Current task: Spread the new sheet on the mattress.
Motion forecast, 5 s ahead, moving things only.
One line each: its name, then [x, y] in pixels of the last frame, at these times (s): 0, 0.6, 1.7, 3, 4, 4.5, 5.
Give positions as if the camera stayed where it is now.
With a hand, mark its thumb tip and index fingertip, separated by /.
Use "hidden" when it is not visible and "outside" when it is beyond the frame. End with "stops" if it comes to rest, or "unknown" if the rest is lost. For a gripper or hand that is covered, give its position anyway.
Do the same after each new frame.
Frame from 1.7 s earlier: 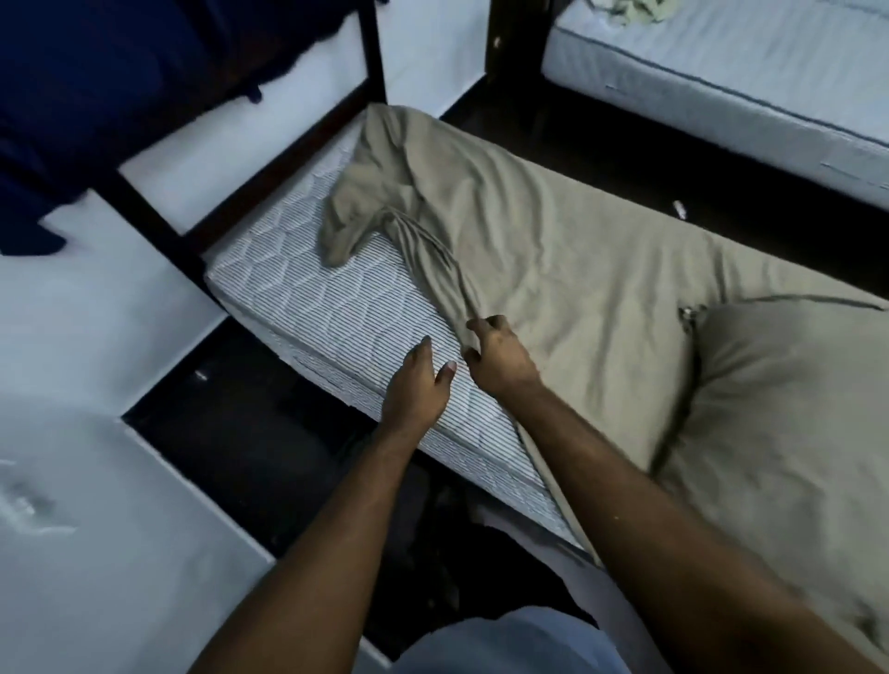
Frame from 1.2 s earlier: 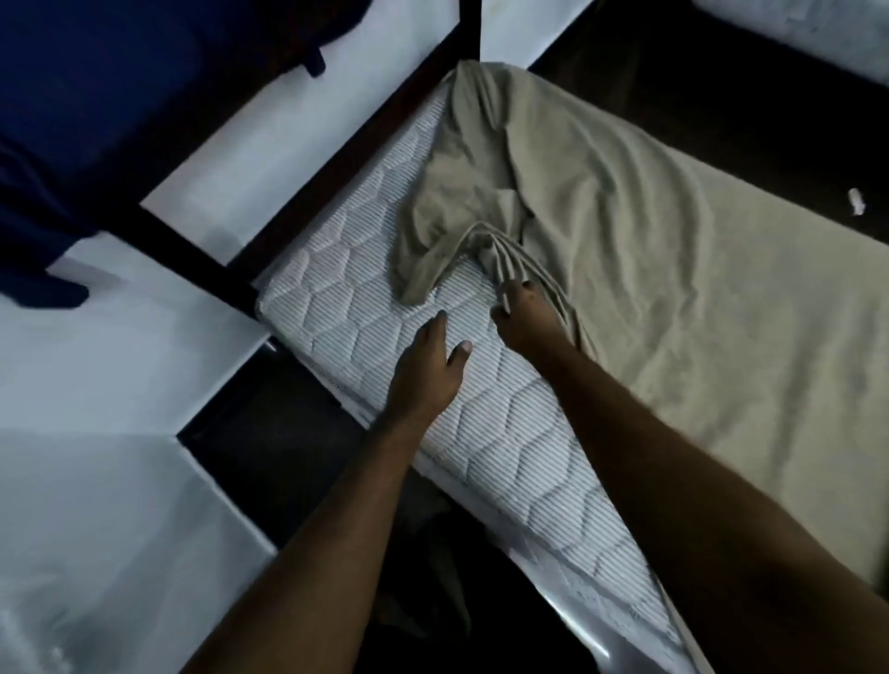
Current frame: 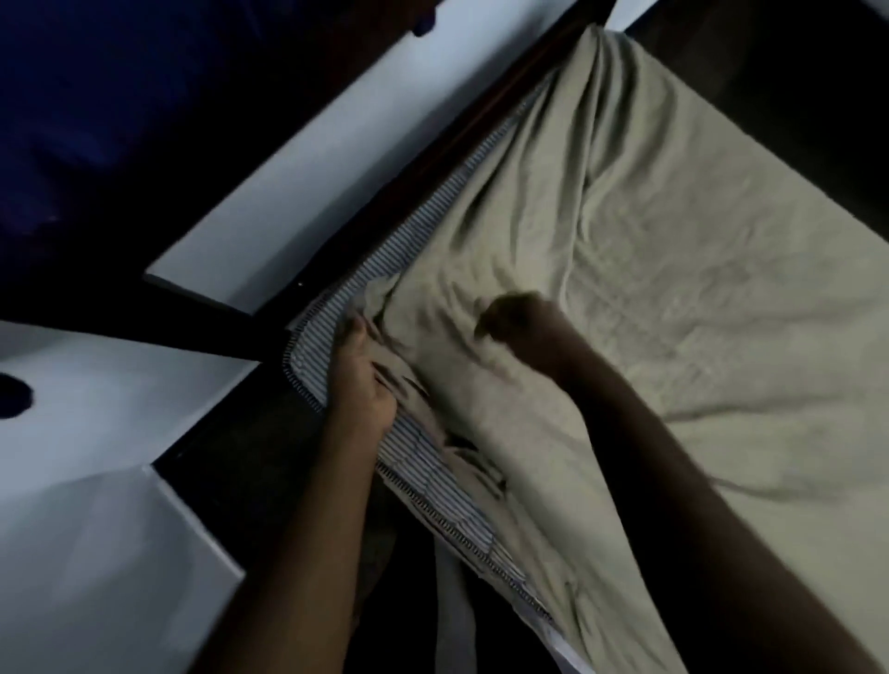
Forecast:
khaki bed sheet: [681, 347] [633, 309] [532, 297] [542, 436] [439, 400] [499, 397] [511, 453]
left hand: [362, 314]/[389, 306] [354, 368]/[408, 386] [191, 408]/[190, 387] [344, 517]/[325, 511] [316, 386]/[295, 366] [283, 361]/[273, 351] [293, 358]/[295, 351]
right hand: [479, 318]/[475, 335] [406, 341]/[400, 326] [280, 351]/[257, 301] [355, 575]/[355, 559] [341, 413]/[338, 384] [346, 420]/[349, 393] [317, 423]/[316, 408]

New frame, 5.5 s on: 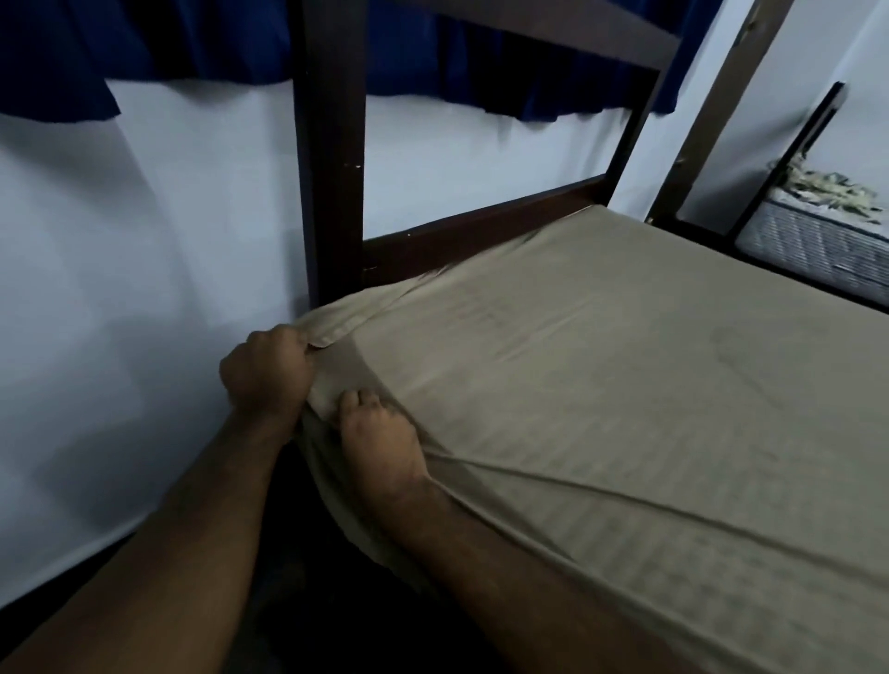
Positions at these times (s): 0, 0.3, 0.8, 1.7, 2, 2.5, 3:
khaki bed sheet: [639, 410] [618, 404] [580, 376] [577, 373] [568, 352] [550, 342] [554, 343]
left hand: [295, 354]/[289, 357] [310, 364]/[285, 345] [330, 327]/[314, 345] [303, 390]/[285, 387] [317, 410]/[305, 396] [355, 369]/[347, 366] [341, 335]/[352, 381]
right hand: [350, 430]/[350, 443] [338, 422]/[345, 410] [345, 348]/[355, 327] [322, 393]/[329, 384] [375, 317]/[373, 306] [391, 299]/[382, 303] [384, 303]/[387, 305]

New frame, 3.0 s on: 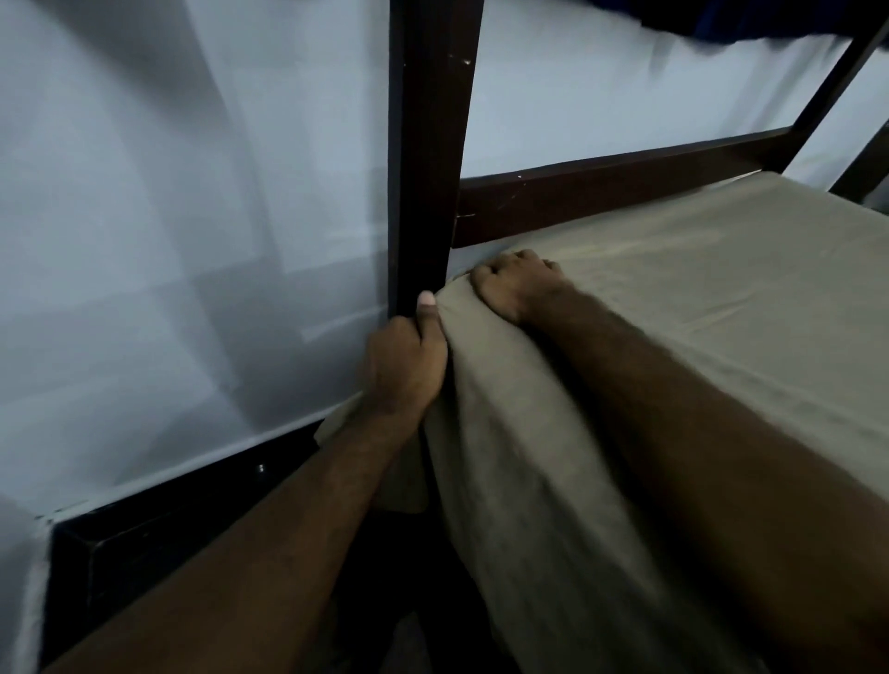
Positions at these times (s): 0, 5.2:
khaki bed sheet: [708, 341] [641, 406]
left hand: [423, 294]/[429, 352] [419, 399]/[402, 393]
right hand: [478, 263]/[481, 267] [405, 486]/[424, 441]

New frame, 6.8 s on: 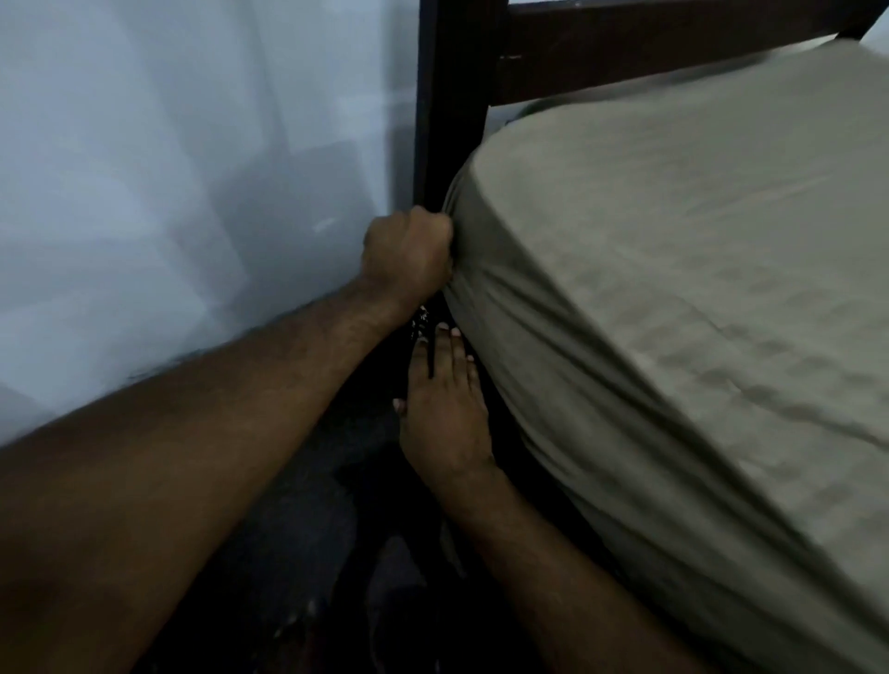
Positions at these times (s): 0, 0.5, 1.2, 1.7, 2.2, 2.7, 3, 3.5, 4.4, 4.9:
khaki bed sheet: [708, 299] [696, 310] outside outside outside outside outside outside outside outside
left hand: [420, 302]/[412, 282] [442, 252]/[438, 295] [611, 597]/[591, 549] unknown
right hand: [400, 398]/[429, 333] [416, 408]/[449, 361] outside/[687, 649] unknown

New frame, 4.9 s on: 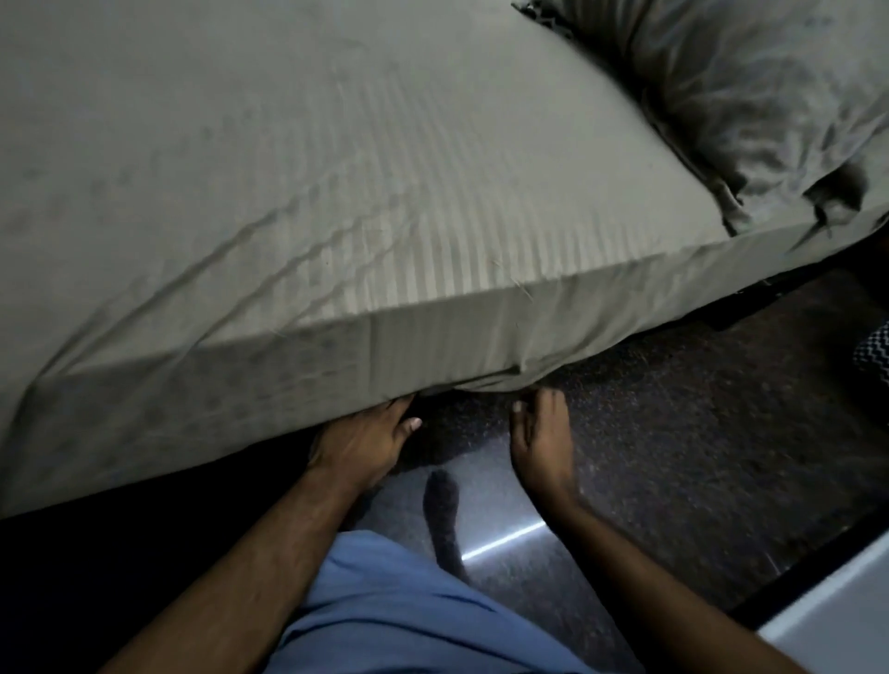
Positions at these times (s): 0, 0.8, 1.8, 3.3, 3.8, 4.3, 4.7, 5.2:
khaki bed sheet: [347, 215] [375, 196] [300, 152] [303, 113] [473, 86] [525, 116] [550, 107] [574, 164]
left hand: [416, 417]/[408, 388] [471, 476]/[475, 444] [484, 280]/[476, 241] [307, 213]/[296, 181] [627, 258]/[579, 244] [680, 259]/[666, 236] [684, 268]/[687, 267] [730, 311]/[714, 291]
right hand: [523, 406]/[524, 403] [527, 413]/[522, 382] [534, 223]/[538, 201] [332, 177]/[361, 144] [650, 274]/[668, 235] [736, 257]/[730, 269] [726, 267]/[716, 275] [749, 276]/[730, 289]

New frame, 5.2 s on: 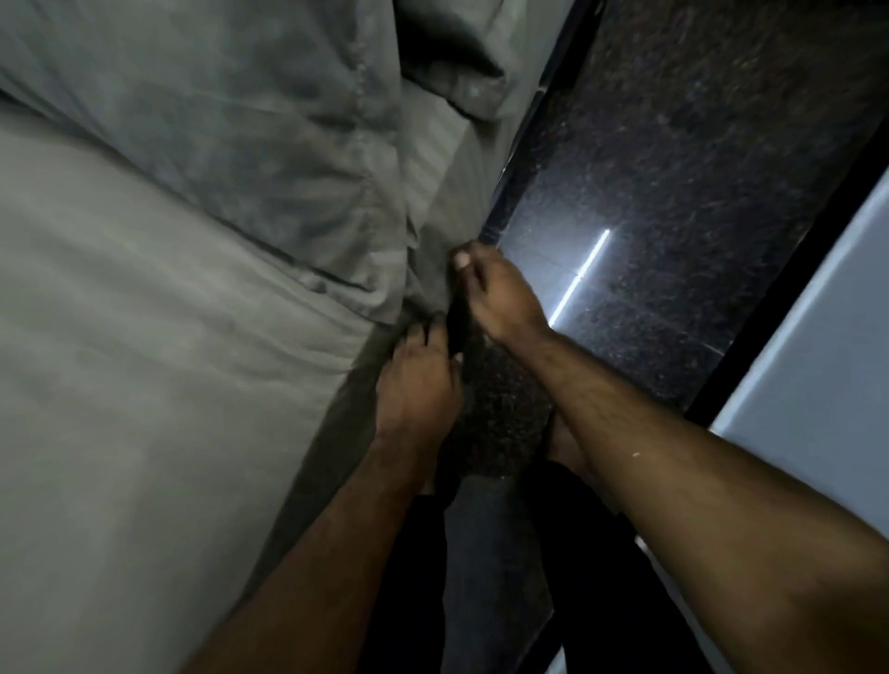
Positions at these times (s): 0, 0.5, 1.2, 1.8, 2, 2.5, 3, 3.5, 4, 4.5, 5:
khaki bed sheet: [167, 389] [214, 350] [261, 401] [280, 398] [281, 396] [279, 400] [281, 397] [299, 385] [332, 366] [272, 358] [252, 294]
left hand: [454, 352]/[434, 313] [474, 293]/[469, 253] [449, 399]/[425, 364] [463, 387]/[432, 360] [448, 376]/[419, 351] [434, 377]/[410, 350] [411, 351]/[401, 358] [436, 346]/[415, 323] [485, 300]/[483, 261] [504, 238]/[499, 208] [568, 80]/[532, 43]
right hand: [457, 258]/[458, 267] [489, 203]/[501, 208] [447, 355]/[446, 342] [467, 304]/[480, 306] [450, 303]/[462, 312] [434, 375]/[429, 333] [427, 331]/[428, 324] [420, 286]/[428, 279] [482, 191]/[494, 185] [525, 147]/[530, 149] [532, 15]/[557, 23]

